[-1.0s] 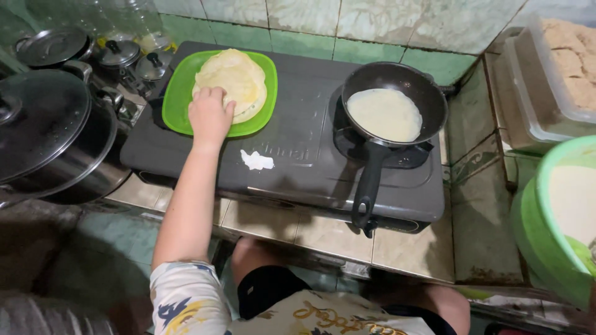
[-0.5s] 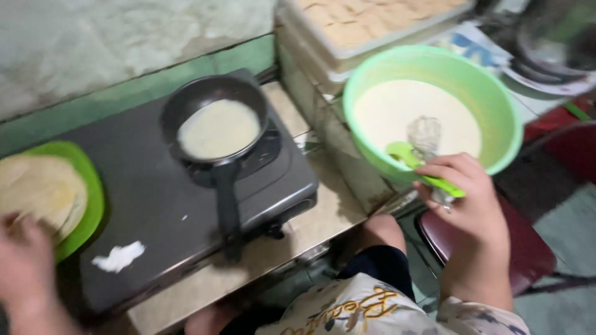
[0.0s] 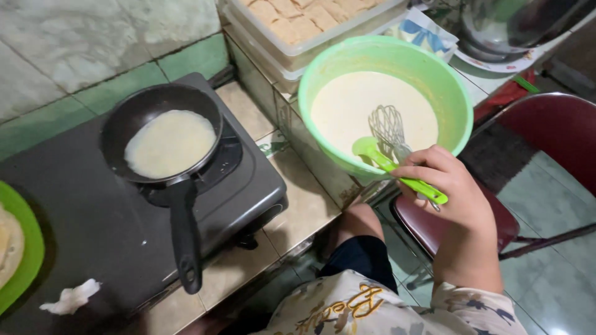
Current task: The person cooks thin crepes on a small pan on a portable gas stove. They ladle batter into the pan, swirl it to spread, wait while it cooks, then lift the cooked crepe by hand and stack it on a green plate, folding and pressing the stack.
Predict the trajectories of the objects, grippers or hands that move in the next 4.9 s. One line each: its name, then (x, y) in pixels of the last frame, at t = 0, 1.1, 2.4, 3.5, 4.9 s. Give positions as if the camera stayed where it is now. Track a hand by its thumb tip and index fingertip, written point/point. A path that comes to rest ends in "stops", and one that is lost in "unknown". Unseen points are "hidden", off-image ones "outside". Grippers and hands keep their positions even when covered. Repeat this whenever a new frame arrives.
metal wire whisk: (399, 149) (422, 172) (404, 183) (352, 154) hidden
green plastic ladle: (391, 167) (385, 179) (389, 187) (366, 169) hidden
thin cooked crepe: (7, 244) (7, 244) (7, 244) (7, 244) outside
right hand: (408, 195)/(398, 172) (442, 199)/(451, 175) (414, 231)/(424, 194) (270, 265)/(260, 264) (213, 298)/(197, 301)

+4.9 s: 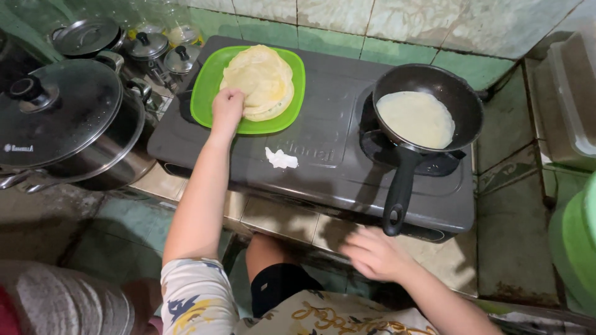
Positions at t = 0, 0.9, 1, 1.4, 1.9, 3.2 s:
thin cooked crepe: (258, 82) (251, 74) (252, 72) (252, 71) (260, 74) (252, 82)
left hand: (241, 93)/(243, 95) (242, 86)/(243, 88) (243, 87)/(244, 88) (241, 84)/(243, 79) (247, 63)/(249, 55) (237, 76)/(235, 62)
right hand: (352, 256)/(344, 248) (258, 76)/(259, 70) (256, 78)/(260, 73) (258, 81)/(258, 71) (277, 78)/(274, 75) (268, 68)/(265, 71)

